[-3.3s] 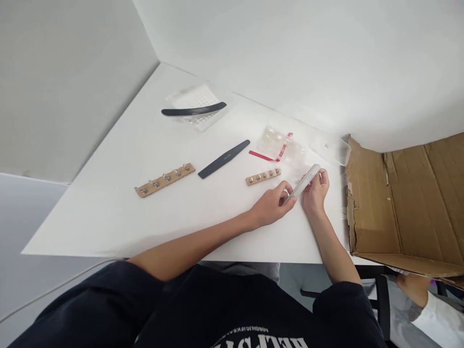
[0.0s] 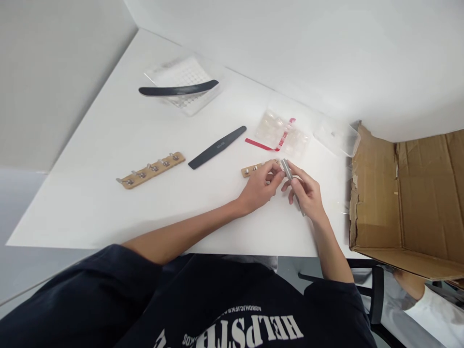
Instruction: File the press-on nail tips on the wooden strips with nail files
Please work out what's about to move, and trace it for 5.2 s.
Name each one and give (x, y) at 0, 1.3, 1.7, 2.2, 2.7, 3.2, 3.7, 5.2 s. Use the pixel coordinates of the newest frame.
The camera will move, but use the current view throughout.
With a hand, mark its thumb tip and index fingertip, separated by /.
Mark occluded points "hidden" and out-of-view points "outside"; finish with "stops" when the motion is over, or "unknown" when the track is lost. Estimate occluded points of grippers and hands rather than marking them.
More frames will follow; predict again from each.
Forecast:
small clear press-on nail tip: (283, 173) (281, 173) (281, 173) (282, 175) (284, 177) (286, 179) (289, 183) (289, 182)
left hand: (286, 173)/(279, 178) (283, 173)/(278, 180) (283, 173)/(278, 180) (286, 176)/(279, 182) (288, 179)/(281, 186) (289, 180)/(282, 186) (289, 185)/(281, 189) (289, 184)/(282, 188)
right hand: (291, 181)/(285, 162) (289, 182)/(285, 166) (289, 182)/(285, 166) (289, 182)/(286, 165) (300, 169)/(295, 160) (291, 174)/(287, 164) (293, 175)/(289, 171) (292, 176)/(292, 183)

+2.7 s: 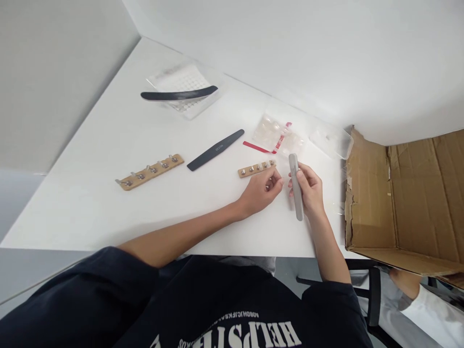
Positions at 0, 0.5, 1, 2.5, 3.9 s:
grey nail buffer file: (296, 188) (289, 186) (290, 188) (288, 191) (282, 198)
right hand: (297, 171)/(292, 162) (288, 176)/(283, 166) (289, 176)/(286, 173) (288, 177)/(289, 185) (283, 186)/(281, 189)

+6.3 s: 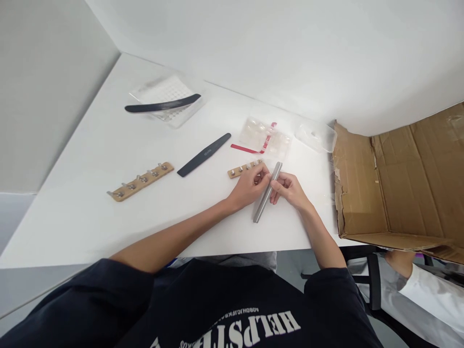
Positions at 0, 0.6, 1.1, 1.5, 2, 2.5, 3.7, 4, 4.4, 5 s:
grey nail buffer file: (268, 192) (269, 196) (272, 195) (268, 193) (270, 197) (273, 189) (275, 191) (274, 190) (278, 199) (275, 196)
small clear press-on nail tip: (270, 175) (270, 177) (271, 179) (270, 177) (271, 178) (272, 178) (272, 180) (272, 180) (274, 185) (274, 184)
left hand: (272, 175)/(266, 182) (274, 176)/(265, 182) (274, 178)/(264, 183) (275, 175)/(262, 181) (276, 176)/(263, 182) (277, 177)/(264, 182) (273, 180)/(265, 184) (274, 180)/(266, 184) (279, 186)/(267, 189) (281, 187)/(268, 190)
right hand: (270, 184)/(271, 186) (271, 189)/(270, 189) (273, 187)/(273, 190) (271, 187)/(269, 188) (271, 189)/(270, 190) (274, 182)/(274, 187) (276, 183)/(276, 188) (276, 183)/(276, 187) (277, 193)/(277, 194) (277, 192)/(276, 193)

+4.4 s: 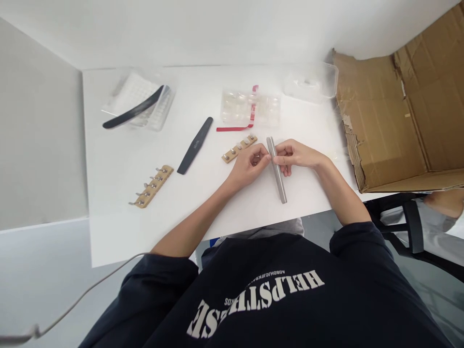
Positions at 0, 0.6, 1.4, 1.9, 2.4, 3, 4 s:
grey nail buffer file: (277, 170) (274, 168) (272, 173) (268, 170) (268, 169) (269, 171) (267, 166)
small clear press-on nail tip: (270, 157) (269, 155) (268, 155) (266, 152) (266, 153) (266, 153) (264, 148)
left hand: (275, 156)/(264, 162) (277, 156)/(266, 163) (273, 152)/(262, 160) (267, 152)/(259, 160) (266, 152)/(260, 159) (268, 153)/(263, 160) (269, 145)/(262, 153)
right hand: (271, 164)/(277, 165) (272, 162)/(275, 164) (270, 170)/(274, 168) (267, 166)/(273, 166) (267, 164)/(272, 164) (268, 165)/(275, 163) (266, 155)/(269, 158)

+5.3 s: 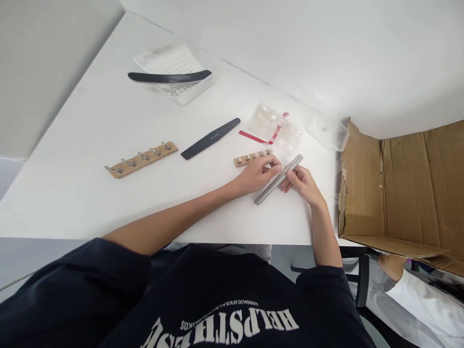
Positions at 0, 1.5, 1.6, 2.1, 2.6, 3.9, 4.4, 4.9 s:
grey nail buffer file: (278, 180) (277, 186) (278, 187) (275, 187) (278, 193) (285, 197) (283, 201) (286, 195)
right hand: (286, 171)/(283, 176) (284, 171)/(282, 180) (283, 173)/(281, 180) (283, 175)/(280, 181) (279, 178)/(282, 187) (280, 180)/(291, 189) (278, 182)/(290, 190) (284, 176)/(287, 187)

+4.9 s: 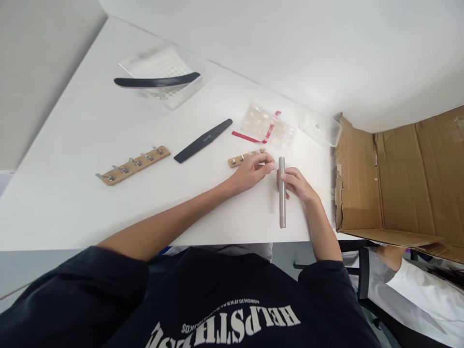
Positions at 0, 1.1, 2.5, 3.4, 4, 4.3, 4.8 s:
grey nail buffer file: (282, 192) (275, 195) (277, 182) (279, 186) stops
right hand: (278, 174)/(283, 184) (269, 184)/(288, 191) (274, 177)/(279, 151) (274, 178)/(271, 157) (275, 176)/(270, 157) (276, 177)/(272, 158) (275, 179)/(270, 161)

